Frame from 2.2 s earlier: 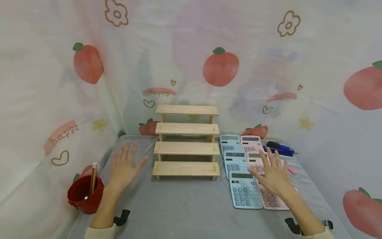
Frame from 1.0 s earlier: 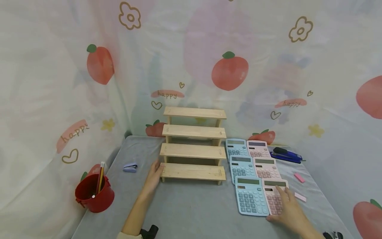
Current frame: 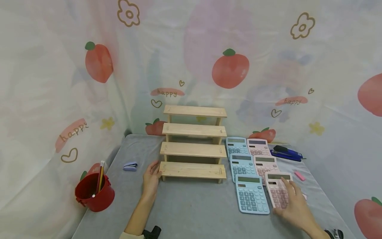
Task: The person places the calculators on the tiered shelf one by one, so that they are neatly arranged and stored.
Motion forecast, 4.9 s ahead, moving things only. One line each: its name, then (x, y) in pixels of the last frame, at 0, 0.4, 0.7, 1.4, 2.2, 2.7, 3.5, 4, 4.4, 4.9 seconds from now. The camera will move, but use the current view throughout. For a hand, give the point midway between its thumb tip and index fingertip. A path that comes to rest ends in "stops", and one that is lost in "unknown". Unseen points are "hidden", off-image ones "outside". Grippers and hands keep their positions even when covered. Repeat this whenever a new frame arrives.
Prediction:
pink calculator: (281, 191) (271, 173) (258, 160) (227, 134) (195, 112) (182, 106) stops
right hand: (280, 195) (270, 179) (257, 166) (225, 139) (192, 115) (177, 108) (185, 116) (217, 139) (240, 165) (248, 198)

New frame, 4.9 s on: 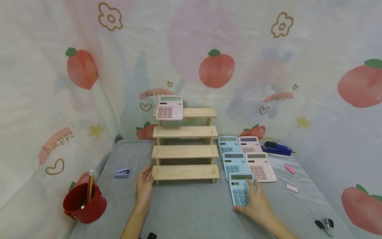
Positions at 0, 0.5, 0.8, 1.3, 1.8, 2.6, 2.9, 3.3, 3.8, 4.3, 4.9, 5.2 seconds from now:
light blue calculator: (244, 191) (243, 191) (242, 180) (239, 146) (221, 123) (200, 105) (197, 106) stops
right hand: (242, 196) (242, 194) (242, 183) (238, 149) (220, 126) (194, 107) (191, 108) (193, 108) (210, 120) (236, 144) (257, 171) (260, 174)

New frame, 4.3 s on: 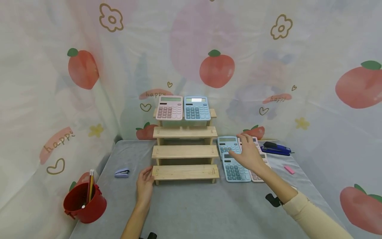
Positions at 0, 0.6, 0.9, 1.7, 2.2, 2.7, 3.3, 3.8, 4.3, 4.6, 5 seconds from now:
pink calculator: (261, 167) (259, 167) (259, 167) (261, 164) (252, 156) (240, 151) (222, 144) (211, 144) (203, 141) (197, 140) (190, 138)
right hand: (235, 144) (256, 171) (259, 174) (261, 167) (253, 160) (240, 154) (223, 149) (212, 148) (202, 146) (196, 144) (189, 142)

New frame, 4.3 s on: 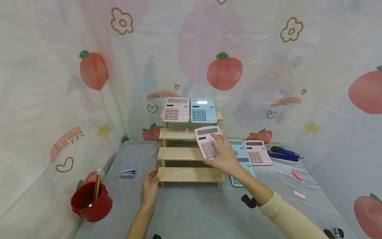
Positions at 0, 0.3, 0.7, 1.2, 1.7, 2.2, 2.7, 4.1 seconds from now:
pink calculator: (210, 143) (204, 143) (198, 140) (192, 140) (188, 138) (187, 136) (184, 135) (178, 133)
right hand: (208, 148) (203, 147) (195, 144) (189, 142) (183, 141) (180, 139) (177, 139) (192, 142)

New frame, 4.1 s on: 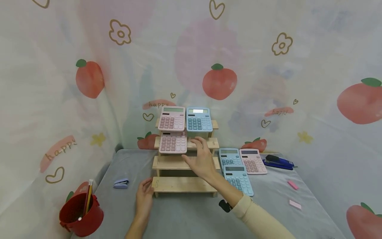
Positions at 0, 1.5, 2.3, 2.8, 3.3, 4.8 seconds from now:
light blue calculator: (238, 181) (237, 180) (240, 161) (220, 152) (207, 147) (201, 141)
right hand: (188, 150) (234, 184) (239, 165) (221, 155) (206, 150) (229, 150)

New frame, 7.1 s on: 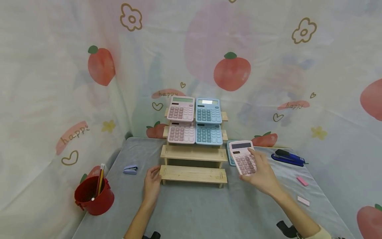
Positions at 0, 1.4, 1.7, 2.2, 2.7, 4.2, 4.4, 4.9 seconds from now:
pink calculator: (244, 159) (187, 156) (184, 153) (181, 152) stops
light blue calculator: (231, 155) (231, 155) (231, 155) (231, 155) (231, 155) (241, 149) (242, 150) (238, 158)
right hand: (246, 164) (184, 161) (178, 159) (187, 159) (227, 154) (242, 154) (244, 155) (240, 164)

